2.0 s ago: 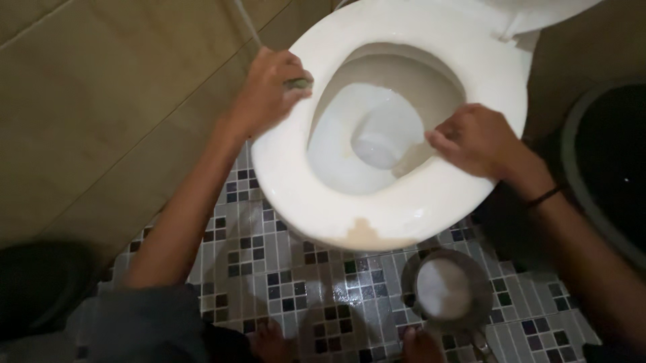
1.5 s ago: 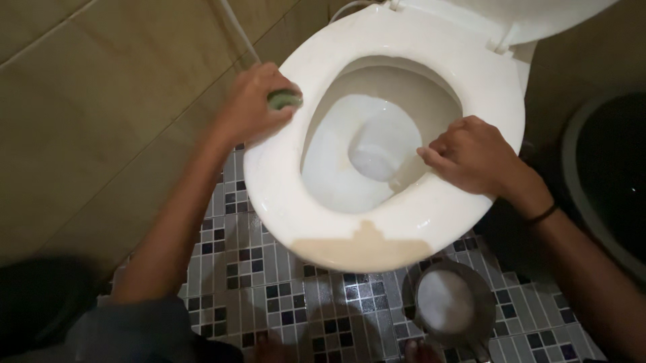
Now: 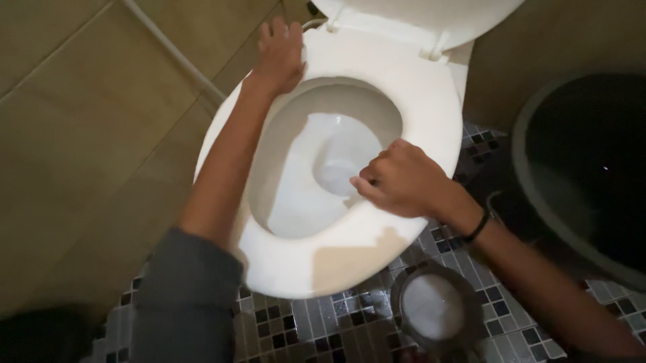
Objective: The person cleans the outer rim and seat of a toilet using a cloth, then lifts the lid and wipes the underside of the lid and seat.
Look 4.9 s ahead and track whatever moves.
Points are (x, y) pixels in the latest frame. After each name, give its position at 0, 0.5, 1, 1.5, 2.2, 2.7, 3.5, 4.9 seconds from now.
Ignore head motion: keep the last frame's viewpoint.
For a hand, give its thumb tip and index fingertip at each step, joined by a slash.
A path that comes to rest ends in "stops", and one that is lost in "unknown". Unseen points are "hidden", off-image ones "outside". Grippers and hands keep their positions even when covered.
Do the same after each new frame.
green scrubbing cloth: hidden hidden hidden hidden (334, 35) (347, 33) (347, 32) (405, 53)
left hand: (298, 60)/(297, 35) (292, 49)/(289, 28) (293, 37)/(294, 18) (308, 41)/(313, 25) (326, 39)/(333, 26) (341, 38)/(346, 28) (341, 37)/(348, 29) (397, 60)/(408, 51)
right hand: (356, 181)/(372, 187) (355, 182)/(368, 188) (352, 186)/(371, 194) (355, 183)/(372, 195) (353, 184)/(373, 193) (354, 184)/(375, 193) (356, 180)/(379, 190) (381, 171)/(383, 172)

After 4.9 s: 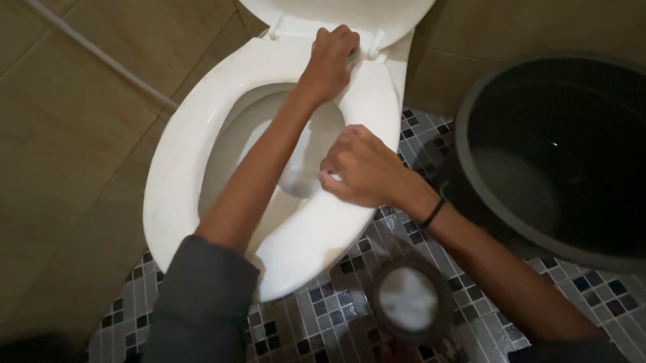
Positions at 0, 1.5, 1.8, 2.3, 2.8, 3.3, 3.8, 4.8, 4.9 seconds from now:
green scrubbing cloth: (352, 56) (355, 84) (358, 74) (410, 83) (370, 110) (375, 102) (372, 107) (375, 95) (372, 98)
left hand: (345, 63)/(354, 54) (357, 88)/(356, 82) (375, 57)/(353, 37) (263, 83)/(257, 51) (159, 97)/(155, 75) (199, 121)/(191, 101) (211, 127)/(204, 106) (215, 132)/(207, 112) (213, 132)/(206, 111)
right hand: (325, 176)/(331, 176) (334, 174)/(334, 173) (370, 113)/(391, 70) (406, 92)/(408, 66) (357, 119)/(356, 105) (361, 107)/(367, 99) (361, 119)/(364, 102) (358, 100)/(365, 95) (356, 102)/(361, 95)

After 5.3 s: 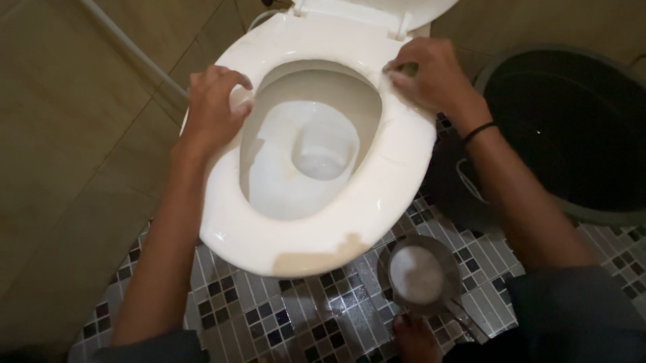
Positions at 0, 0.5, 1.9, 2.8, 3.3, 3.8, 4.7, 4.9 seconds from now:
green scrubbing cloth: (406, 70) (409, 74) (435, 106) (435, 92) (426, 89) (427, 119) (408, 136) (409, 148)
left hand: (249, 107)/(249, 87) (248, 112)/(250, 94) (398, 223)/(399, 168) (399, 223)/(402, 172) (360, 242)/(401, 185) (365, 247)/(387, 180) (370, 219)/(376, 175) (390, 224)/(374, 178)
right hand: (391, 74)/(391, 65) (392, 78)/(393, 70) (413, 115)/(413, 106) (414, 95)/(418, 87) (408, 91)/(411, 86) (406, 122)/(413, 115) (392, 137)/(397, 132) (392, 151)/(392, 140)

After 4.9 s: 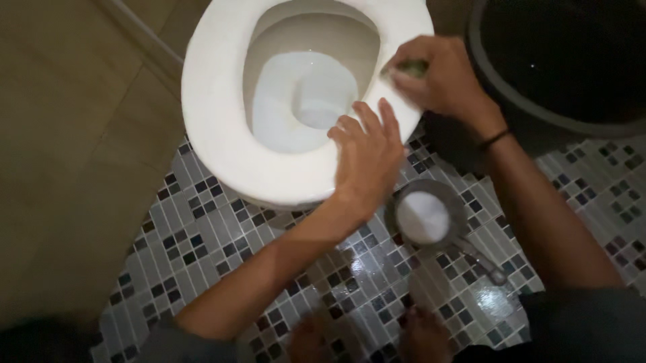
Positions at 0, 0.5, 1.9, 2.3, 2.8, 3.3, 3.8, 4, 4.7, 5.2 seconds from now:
green scrubbing cloth: (411, 69) (416, 78) (407, 88) (394, 96) (396, 99) (402, 102) (403, 101) (382, 126) (374, 141) (367, 149)
left hand: (398, 147)/(380, 100) (404, 145)/(352, 107) (383, 162)/(347, 111) (381, 162)/(348, 115) (383, 161)/(350, 119) (397, 157)/(354, 107) (383, 172)/(347, 120) (374, 178)/(340, 126) (296, 144)/(292, 152) (303, 140)/(297, 146)
right hand: (394, 74)/(394, 63) (399, 83)/(399, 69) (387, 87)/(390, 76) (372, 101)/(375, 90) (371, 100)/(377, 92) (375, 100)/(380, 92) (378, 102)/(383, 93) (361, 125)/(365, 120) (351, 142)/(355, 133) (343, 148)/(349, 141)

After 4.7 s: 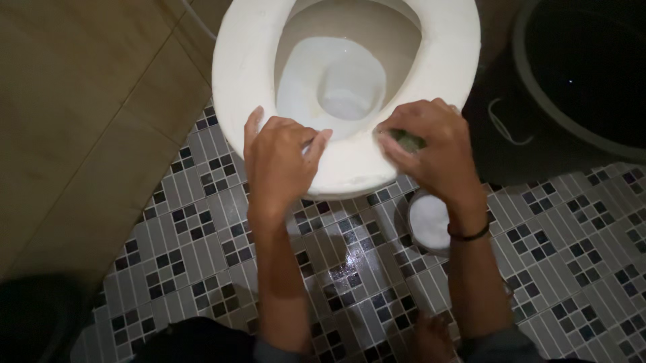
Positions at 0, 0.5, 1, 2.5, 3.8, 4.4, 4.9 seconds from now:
green scrubbing cloth: (407, 140) (398, 148) (405, 130) (411, 93) (404, 112) (402, 112) (392, 121)
left hand: (326, 134)/(320, 141) (334, 131)/(326, 136) (336, 131)/(325, 139) (342, 133)/(326, 140) (343, 134)/(324, 141) (343, 134)/(324, 139) (341, 128)/(324, 140)
right hand: (383, 139)/(389, 130) (373, 144)/(381, 137) (383, 127)/(391, 120) (389, 102)/(393, 97) (390, 110)/(395, 105) (382, 110)/(392, 106) (372, 120)/(381, 116)

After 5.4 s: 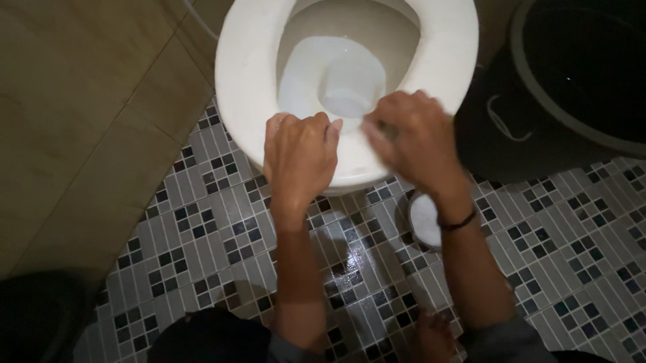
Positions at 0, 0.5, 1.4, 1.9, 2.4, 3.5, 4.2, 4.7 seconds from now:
green scrubbing cloth: (386, 130) (366, 158) (366, 141) (348, 140) (340, 138) (299, 110) (260, 103) (259, 115)
left hand: (338, 121)/(329, 134) (336, 119)/(328, 132) (255, 111)/(263, 104) (205, 136)/(219, 114) (195, 148)/(203, 115) (213, 137)/(225, 113) (215, 135)/(215, 118) (222, 137)/(218, 116)
right hand: (366, 128)/(375, 124) (345, 155)/(355, 147) (352, 133)/(361, 129) (335, 143)/(343, 137) (293, 129)/(303, 124) (282, 126)/(282, 114) (241, 123)/(240, 115) (250, 132)/(240, 125)

